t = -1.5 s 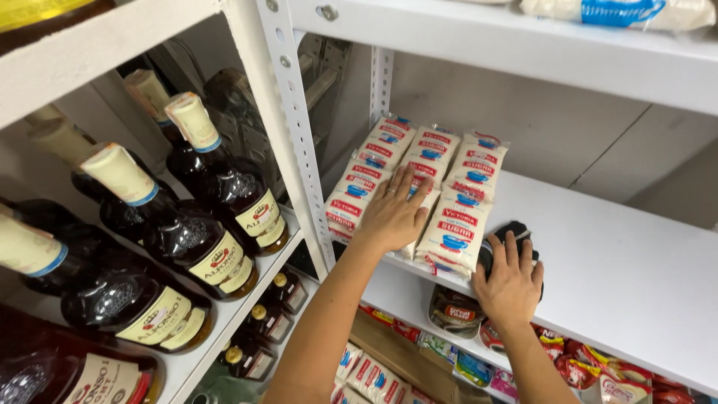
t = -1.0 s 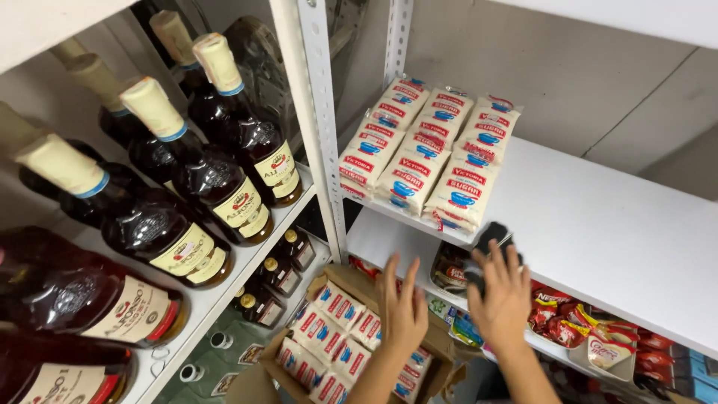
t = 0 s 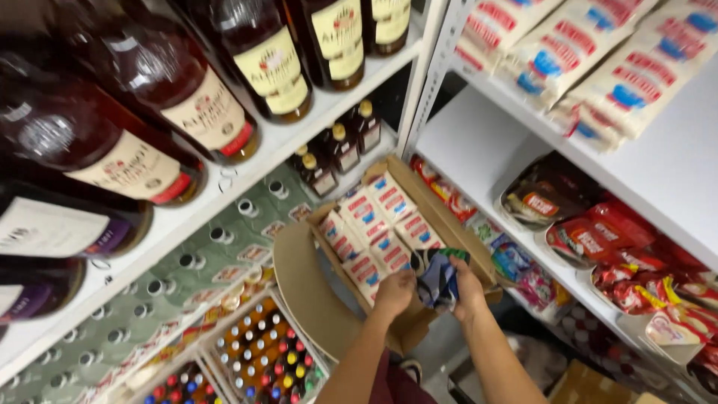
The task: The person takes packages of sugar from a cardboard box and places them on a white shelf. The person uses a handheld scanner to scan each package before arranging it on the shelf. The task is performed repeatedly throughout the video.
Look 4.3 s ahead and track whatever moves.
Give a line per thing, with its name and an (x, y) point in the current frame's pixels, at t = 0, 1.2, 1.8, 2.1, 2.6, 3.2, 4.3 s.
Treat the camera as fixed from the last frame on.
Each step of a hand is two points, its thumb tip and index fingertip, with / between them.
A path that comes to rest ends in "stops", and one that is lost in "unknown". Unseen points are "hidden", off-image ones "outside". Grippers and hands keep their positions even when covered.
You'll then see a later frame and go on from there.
dark patterned cloth: (436, 277) (441, 283) (456, 273) (506, 267) (602, 359) (666, 353) outside
Victoria sugar packet: (389, 252) (393, 234) (389, 222) (438, 246) (514, 397) (566, 356) (577, 355)
left hand: (415, 282)/(414, 278) (376, 225)/(387, 225) (371, 238)/(379, 227) (404, 259)/(425, 240) (457, 339)/(524, 309) (525, 288)/(560, 279) (489, 312)/(594, 293)
right hand: (451, 255)/(436, 261) (453, 263)/(435, 267) (471, 256)/(461, 255) (493, 300)/(519, 259) outside/(582, 327) outside/(641, 266) outside

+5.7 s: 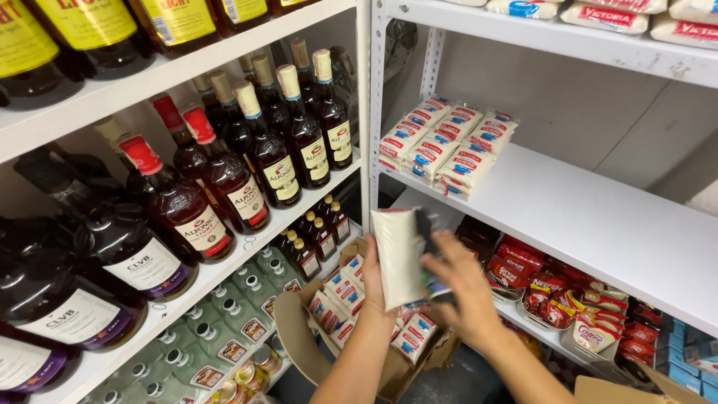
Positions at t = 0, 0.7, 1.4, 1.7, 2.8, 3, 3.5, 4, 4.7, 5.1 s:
dark patterned cloth: (431, 260) (499, 301) (578, 216) (578, 223) (581, 217) (580, 217) (579, 216) (577, 216) (577, 218) (545, 231)
Victoria sugar packet: (399, 258) (459, 275) (496, 210) (510, 184) (516, 161) (516, 154) (517, 153) (520, 150) (520, 151) (526, 163)
left hand: (368, 232)/(411, 218) (432, 271)/(437, 264) (488, 219)/(485, 214) (513, 187)/(501, 183) (500, 183)/(509, 173) (500, 175)/(509, 164) (499, 173)/(511, 162) (517, 181)/(522, 166) (520, 183)/(523, 161) (509, 256)/(512, 229)
right hand: (429, 288)/(428, 256) (486, 277)/(488, 259) (563, 230)/(577, 205) (554, 231)/(570, 211) (555, 225)/(568, 205) (554, 225)/(567, 205) (554, 223)/(568, 203) (553, 224)/(567, 205) (552, 226)/(566, 205) (524, 253)/(530, 222)

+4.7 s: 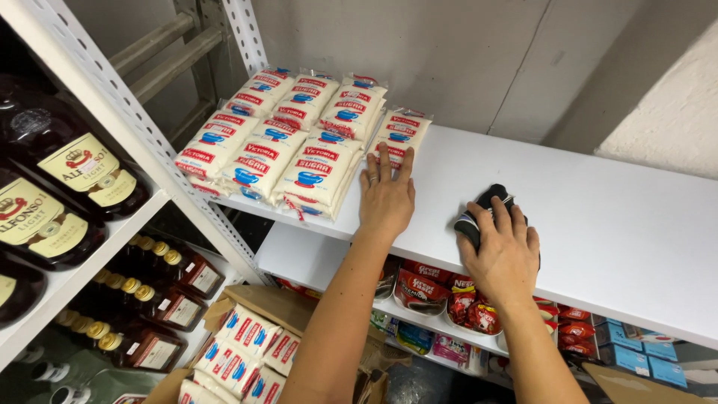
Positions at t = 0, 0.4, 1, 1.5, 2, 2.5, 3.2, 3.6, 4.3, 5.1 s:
dark patterned cloth: (489, 220) (453, 252) outside outside outside outside outside outside outside outside
Victoria sugar packet: (399, 137) (413, 154) stops
Victoria sugar packet: hidden (281, 394) (281, 394) (292, 392) outside outside outside outside (404, 402) outside
left hand: (411, 181)/(408, 148) (415, 291)/(412, 252) outside outside outside outside outside outside (369, 353)/(394, 380) outside
right hand: (461, 237)/(472, 204) (432, 287)/(431, 242) outside/(356, 384) outside outside outside outside outside (452, 400)/(433, 377) outside

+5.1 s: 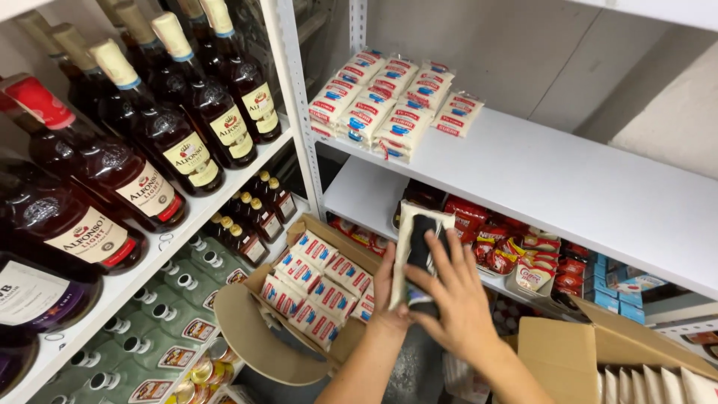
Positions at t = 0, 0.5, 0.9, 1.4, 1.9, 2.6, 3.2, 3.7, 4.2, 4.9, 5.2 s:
dark patterned cloth: (423, 264) (384, 257) (433, 285) (417, 274) (463, 304) (480, 244) (507, 164) stops
Victoria sugar packet: (417, 249) (401, 252) (369, 257) (391, 266) (437, 261) (418, 226) (451, 140) (459, 98) (456, 102) stops
left hand: (389, 246)/(421, 240) (368, 253)/(392, 233) (334, 244)/(366, 214) (360, 252)/(404, 242) (390, 249)/(395, 248) (406, 224)/(407, 219) (444, 137)/(440, 132) (462, 91)/(446, 90) (457, 95)/(443, 95) (456, 100)/(444, 100) (453, 102)/(443, 103)
right hand: (405, 312)/(409, 266) (377, 311)/(370, 267) (446, 303)/(446, 274) (409, 301)/(406, 265) (475, 263)/(461, 259) (487, 210)/(472, 207) (480, 173)/(490, 153) stops

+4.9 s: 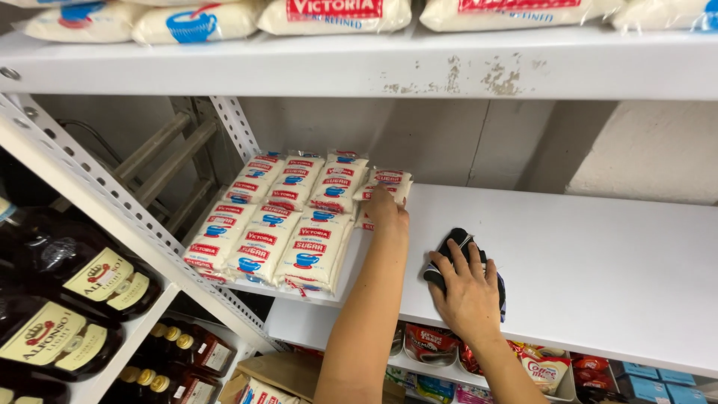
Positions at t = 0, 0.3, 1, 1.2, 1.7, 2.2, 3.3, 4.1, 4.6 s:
left hand: (383, 184)/(372, 183) (380, 186)/(371, 187) (386, 173)/(390, 157) (409, 194)/(395, 173) (404, 199)/(394, 172) (405, 203)/(386, 168) (398, 196)/(391, 167) (416, 219)/(399, 176) (421, 261)/(403, 223)

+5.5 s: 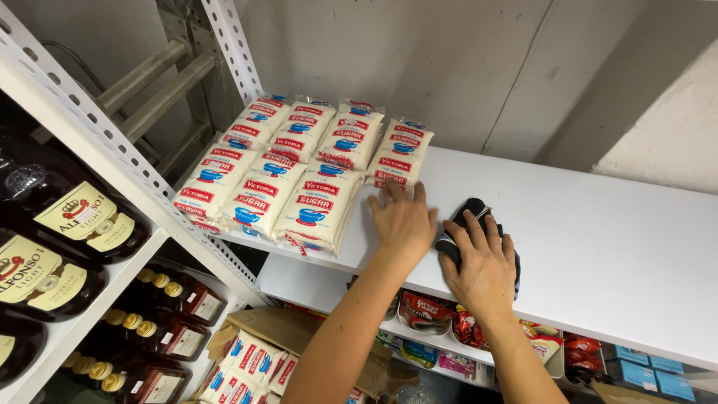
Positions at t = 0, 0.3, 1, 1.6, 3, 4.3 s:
dark patterned cloth: (476, 238) (477, 238) (479, 235) (482, 238) outside outside
Victoria sugar packet: (401, 153) (406, 146) (406, 148) (400, 152) hidden (428, 161)
Victoria sugar packet: hidden hidden hidden hidden outside (318, 388)
left hand: (436, 212)/(416, 185) (426, 151)/(410, 123) (424, 169)/(413, 125) (429, 180)/(428, 159) outside (315, 395)/(300, 390)
right hand: (443, 256)/(448, 222) (445, 256)/(451, 222) (446, 256)/(451, 221) (448, 258)/(453, 223) (352, 401)/(361, 381) outside

